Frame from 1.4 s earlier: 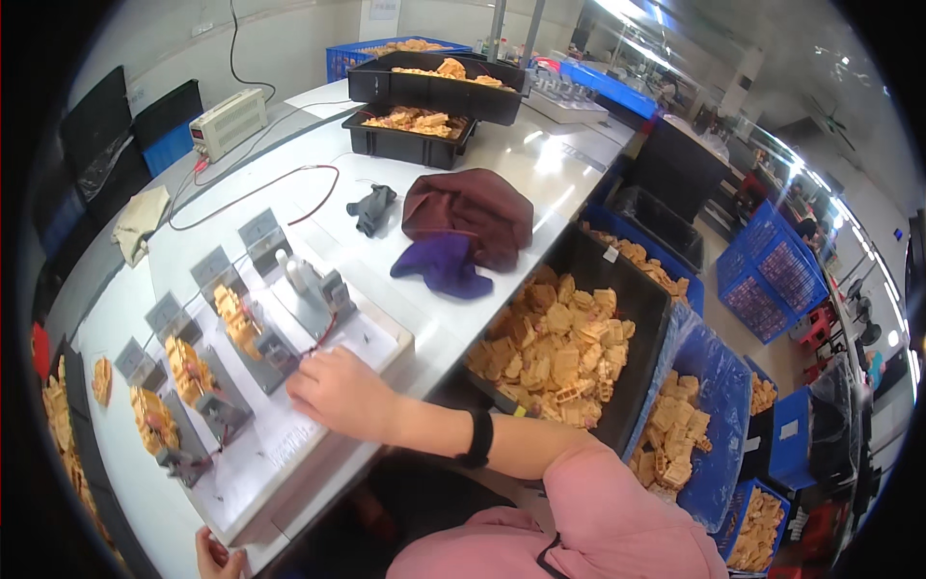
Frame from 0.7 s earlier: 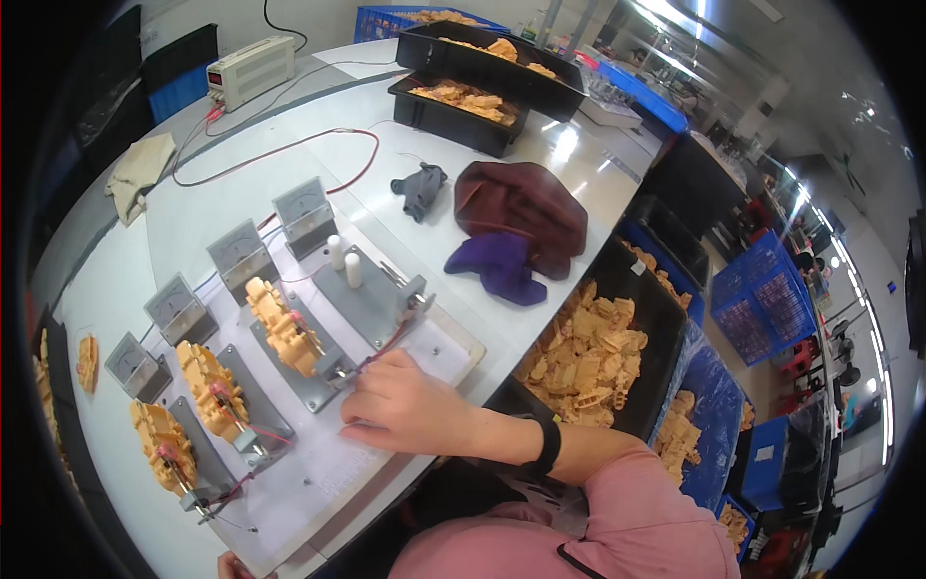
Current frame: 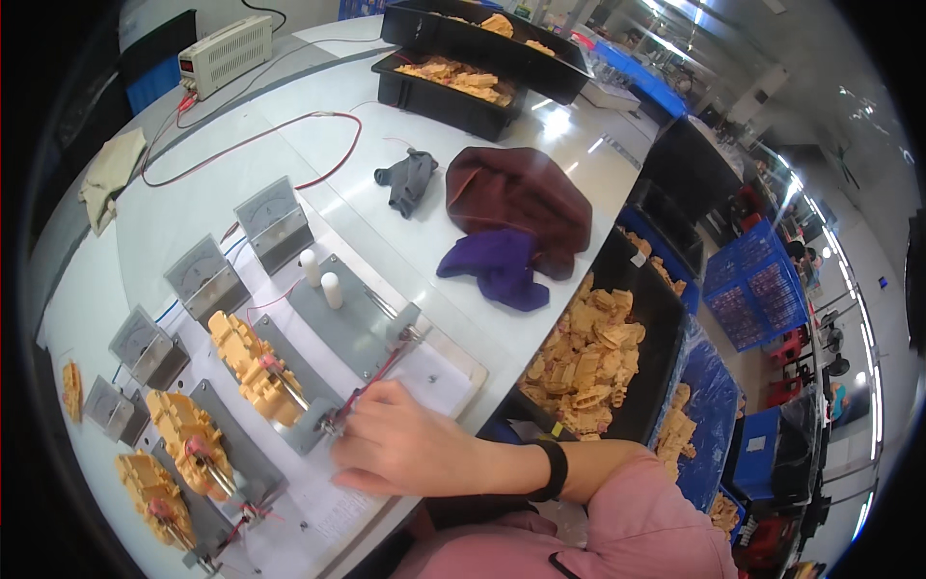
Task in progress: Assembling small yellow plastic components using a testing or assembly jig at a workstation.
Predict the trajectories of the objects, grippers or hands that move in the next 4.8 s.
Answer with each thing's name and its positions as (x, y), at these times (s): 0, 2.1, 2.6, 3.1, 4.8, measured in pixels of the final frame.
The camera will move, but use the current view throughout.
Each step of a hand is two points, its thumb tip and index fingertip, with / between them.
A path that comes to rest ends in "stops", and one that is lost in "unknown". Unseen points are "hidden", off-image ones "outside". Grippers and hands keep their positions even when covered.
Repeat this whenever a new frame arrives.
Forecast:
left hand: outside (272, 563)/(244, 541) (274, 551)/(245, 530) (276, 554)/(236, 525) (265, 541)/(230, 503)
right hand: (345, 475)/(346, 455) (334, 361)/(348, 331) unknown

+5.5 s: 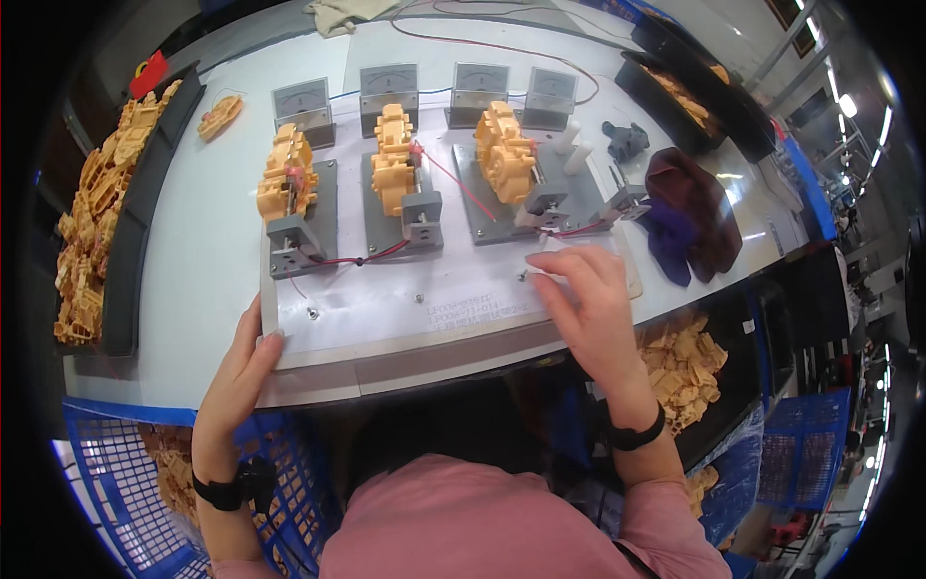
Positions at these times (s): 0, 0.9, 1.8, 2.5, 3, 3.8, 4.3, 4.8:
left hand: (276, 335)/(271, 296) (279, 336)/(273, 290) (282, 335)/(278, 289) (286, 332)/(279, 286) (286, 333)/(279, 287) (316, 325)/(315, 310) stops
right hand: (543, 283)/(543, 268) (509, 293)/(510, 275) (430, 302)/(435, 294) (430, 290)/(439, 285) (428, 297)/(437, 289) (427, 298)/(436, 286) (433, 297)/(442, 284) (437, 295)/(443, 284)

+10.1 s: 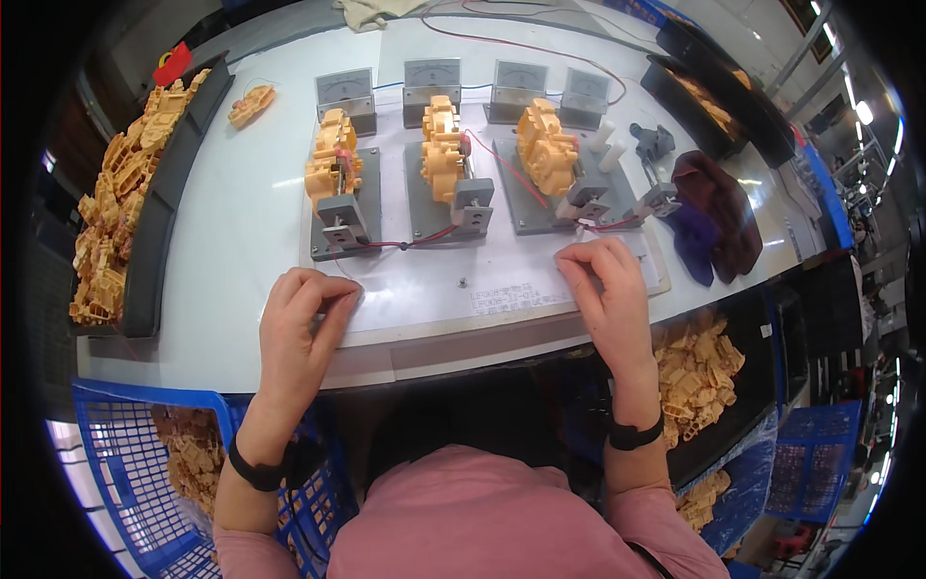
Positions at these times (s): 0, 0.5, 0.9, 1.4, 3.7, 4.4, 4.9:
left hand: (348, 299)/(348, 291) (320, 301)/(324, 296) (311, 301)/(316, 296) (329, 304)/(330, 299) (332, 301)/(335, 294) (313, 220)/(332, 153) (450, 153)/(502, 78)

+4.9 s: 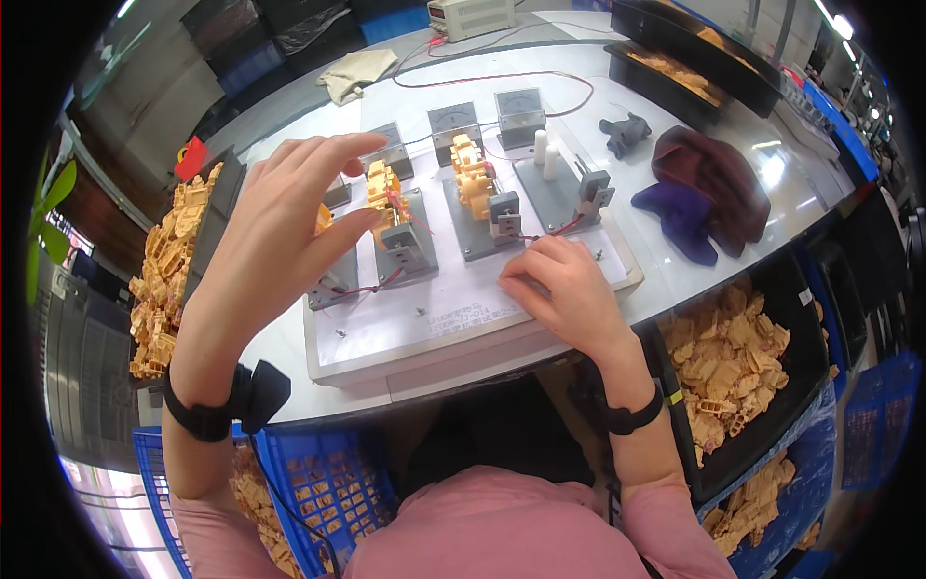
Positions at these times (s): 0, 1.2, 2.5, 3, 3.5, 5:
yellow plastic gearbox: (472, 177) (472, 177) hidden hidden hidden (165, 310)
left hand: (360, 215)/(379, 145) (415, 198)/(436, 135) (507, 209)/(507, 181) (518, 201)/(516, 174) (506, 199)/(505, 178) (179, 324)/(168, 310)
right hand: (512, 285)/(516, 277) (533, 243)/(549, 222) (518, 220)/(532, 186) (527, 220)/(539, 207) (531, 221)/(543, 208) (518, 279)/(515, 263)

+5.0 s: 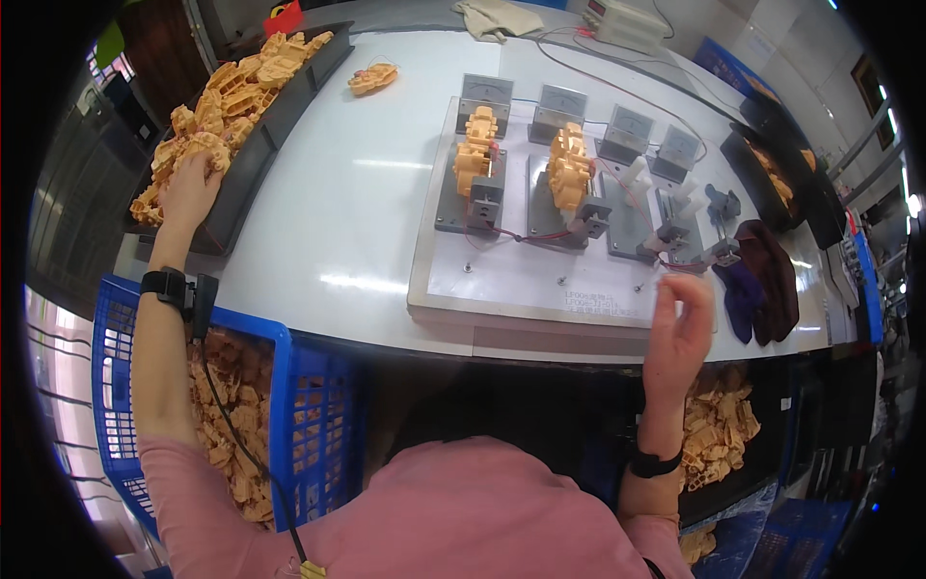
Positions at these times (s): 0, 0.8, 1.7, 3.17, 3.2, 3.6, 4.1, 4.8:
yellow plastic gearbox: (569, 166) (569, 166) (569, 166) (569, 166) (569, 166) (569, 166) (569, 166) (590, 150)
left hand: (215, 176)/(208, 156) (435, 295)/(420, 274) (435, 297)/(423, 274) (380, 268)/(381, 249) (379, 265)/(380, 245) (376, 267)/(376, 244) (426, 209)/(437, 161) (569, 137)/(600, 134)
right hand: (659, 293)/(666, 279) (570, 286)/(574, 282) (569, 289)/(575, 282) (542, 277)/(553, 278) (537, 273)/(547, 276) (525, 268)/(537, 267) (577, 270)/(601, 241) (552, 251)/(575, 223)

